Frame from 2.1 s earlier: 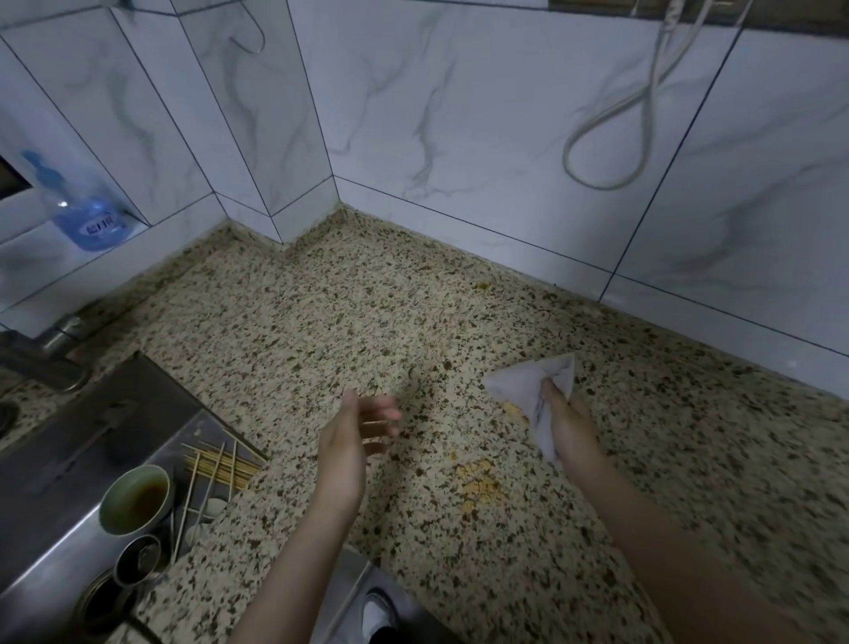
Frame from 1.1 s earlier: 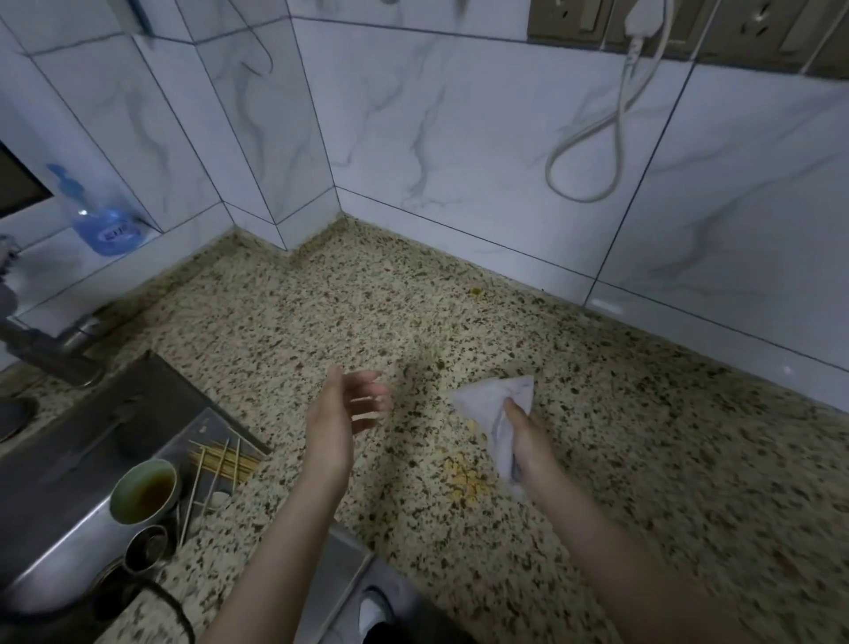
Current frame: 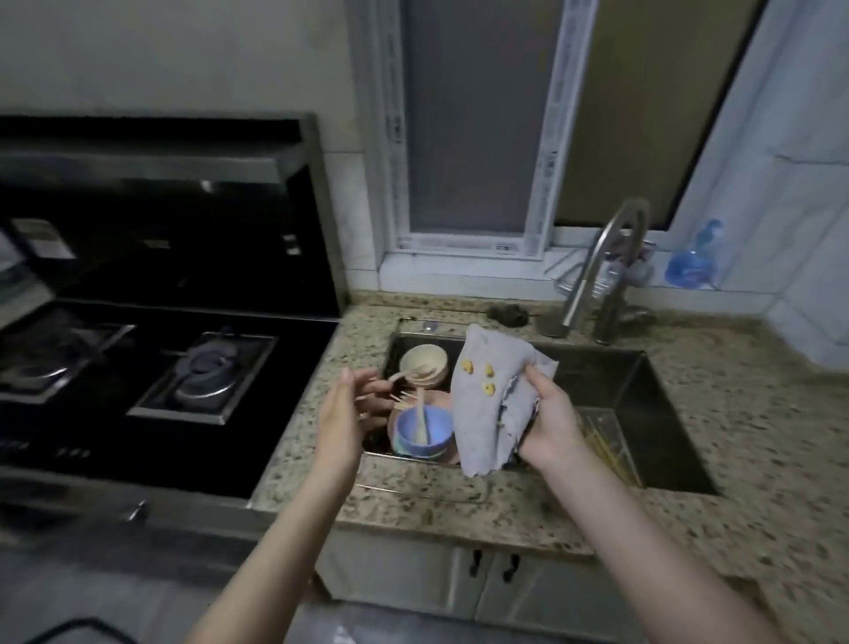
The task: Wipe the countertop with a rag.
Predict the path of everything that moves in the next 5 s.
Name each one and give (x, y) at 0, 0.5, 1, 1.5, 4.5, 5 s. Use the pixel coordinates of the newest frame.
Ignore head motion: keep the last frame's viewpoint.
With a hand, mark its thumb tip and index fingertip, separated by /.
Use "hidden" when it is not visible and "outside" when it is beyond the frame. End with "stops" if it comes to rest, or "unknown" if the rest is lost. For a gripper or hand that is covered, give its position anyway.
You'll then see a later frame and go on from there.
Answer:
light grey rag: (494, 396) (149, 438) outside outside outside outside
left hand: (345, 369)/(381, 375) outside outside outside outside outside
right hand: (521, 362)/(493, 366) (166, 396)/(131, 415) outside outside outside unknown

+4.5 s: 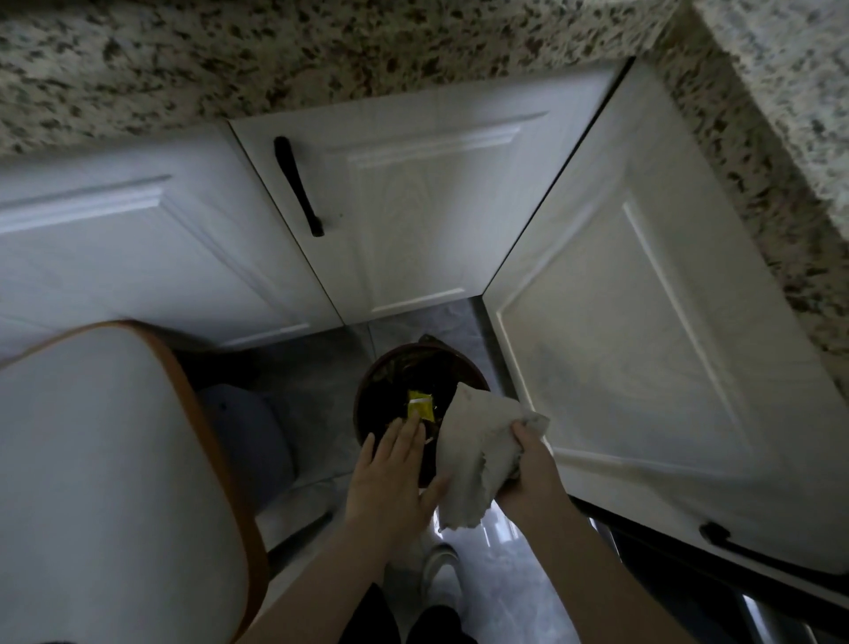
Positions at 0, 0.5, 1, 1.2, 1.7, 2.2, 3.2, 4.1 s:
light grey rag: (478, 449) (471, 448) (467, 447) (466, 442) (467, 428) (498, 365) hidden hidden
round brown trash bin: (414, 398) (414, 398) (414, 398) (420, 414) (413, 419) (414, 369) hidden hidden
left hand: (453, 464)/(428, 412) (398, 448)/(392, 435) (379, 462)/(363, 459) (383, 459)/(373, 458) (365, 453)/(358, 450) (337, 418)/(326, 410) unknown

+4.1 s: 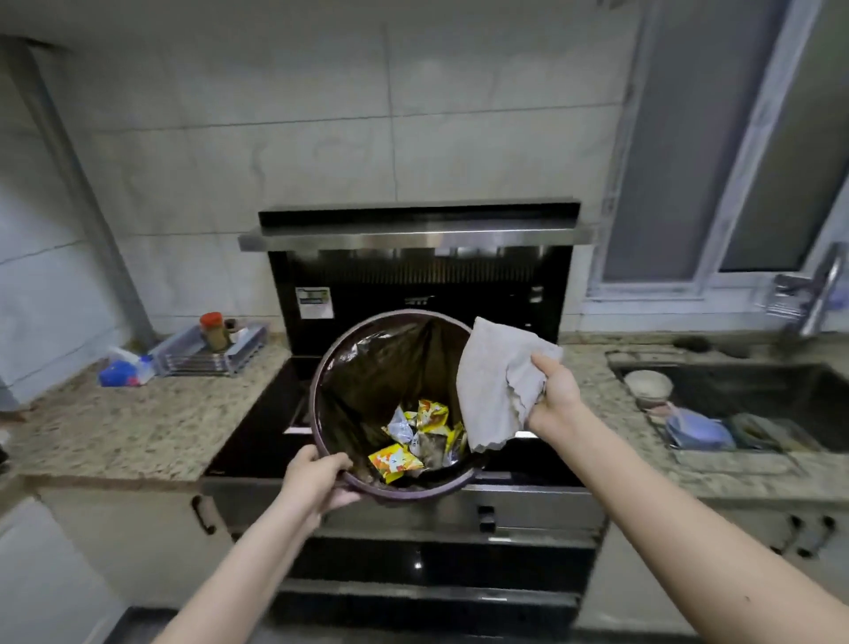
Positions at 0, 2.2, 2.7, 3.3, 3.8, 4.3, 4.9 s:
light grey rag: (499, 380) hidden hidden outside outside outside outside
round brown trash bin: (401, 404) outside outside outside outside outside outside
left hand: (347, 465)/(341, 455) outside outside outside outside outside outside

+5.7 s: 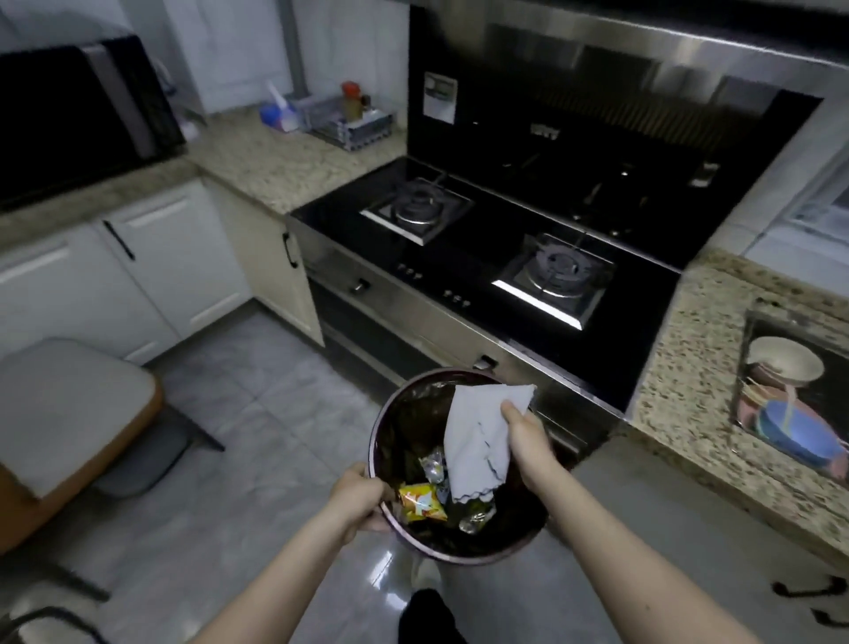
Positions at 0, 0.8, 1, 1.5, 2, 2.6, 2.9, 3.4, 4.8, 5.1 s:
light grey rag: (480, 436) (278, 268) (265, 246) (233, 239) (241, 279) (259, 309) (260, 312) (244, 294) (198, 185) (190, 123)
round brown trash bin: (458, 467) (244, 292) (229, 283) (198, 271) (205, 303) (238, 331) (238, 326) (217, 299) (217, 299) hidden
left hand: (388, 503)/(388, 483) (204, 317)/(194, 314) (187, 306)/(180, 305) (169, 283)/(169, 293) (184, 312)/(178, 326) (226, 349)/(222, 354) (231, 345)/(228, 351) (240, 327)/(246, 303) (177, 169)/(185, 181) (178, 111)/(179, 111)
right hand: (505, 405)/(493, 408) (290, 243)/(285, 256) (277, 227)/(272, 240) (242, 224)/(237, 235) (245, 268)/(244, 279) (266, 299)/(265, 305) (266, 301)/(265, 308) (253, 285)/(251, 295) (206, 174)/(194, 180) (188, 104)/(194, 113)

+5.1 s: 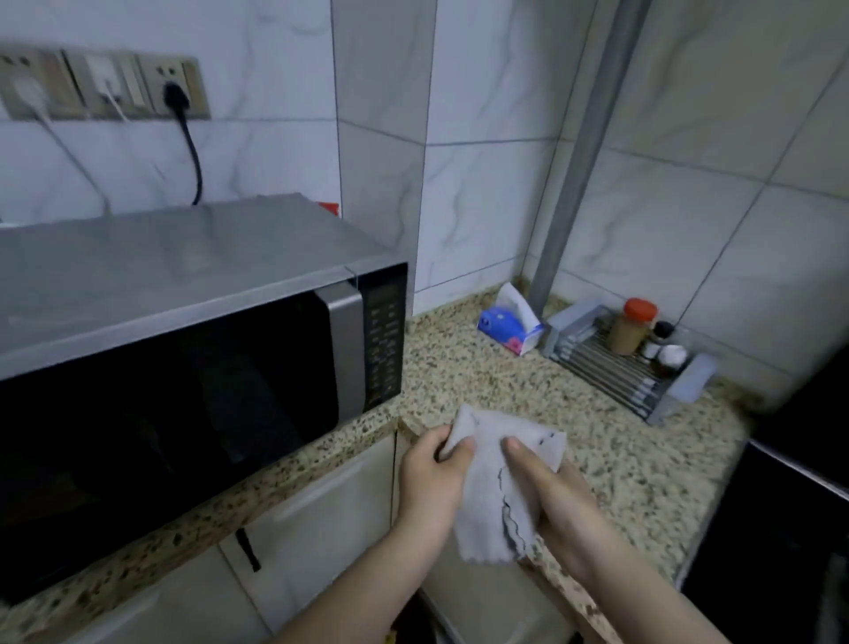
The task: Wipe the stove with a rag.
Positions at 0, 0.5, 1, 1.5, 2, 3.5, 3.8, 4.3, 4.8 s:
light grey rag: (496, 478) (643, 460) outside hidden hidden hidden hidden hidden hidden
left hand: (468, 438)/(473, 442) (594, 392)/(605, 385) outside unknown
right hand: (505, 441)/(496, 439) (678, 414)/(681, 413) outside unknown

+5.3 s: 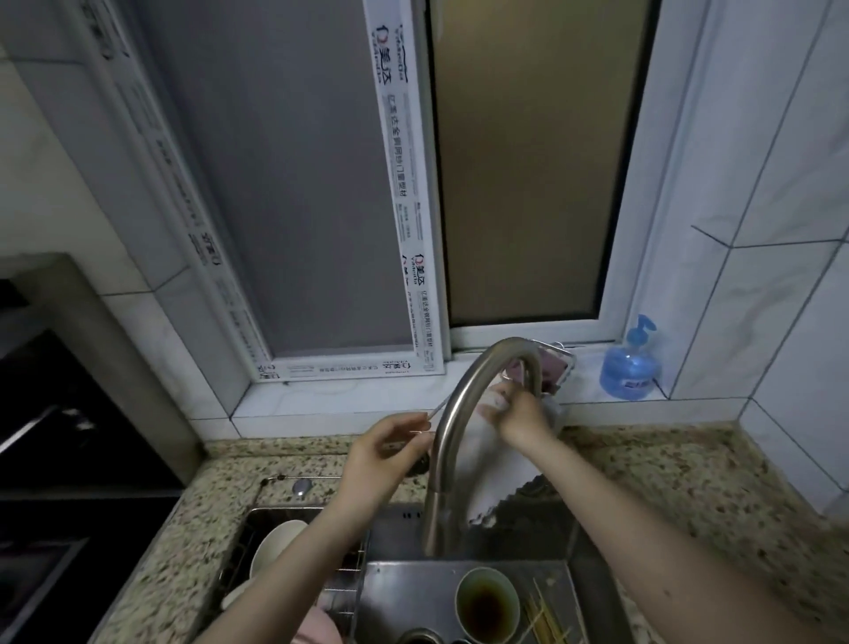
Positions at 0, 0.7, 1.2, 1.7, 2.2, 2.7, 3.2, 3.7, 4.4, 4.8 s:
purple rag: (547, 367) (547, 367) (526, 355) (550, 357) (531, 271) (189, 519) outside outside outside (51, 594)
left hand: (430, 439)/(430, 419) (485, 375)/(484, 352) (450, 342)/(482, 354) (424, 347)/(459, 343) (351, 372)/(376, 358) outside outside outside outside outside
right hand: (481, 404)/(486, 397) (574, 362)/(572, 369) (535, 368)/(529, 373) (550, 329)/(551, 330) (523, 214)/(525, 217) (99, 490)/(108, 479) outside outside outside outside

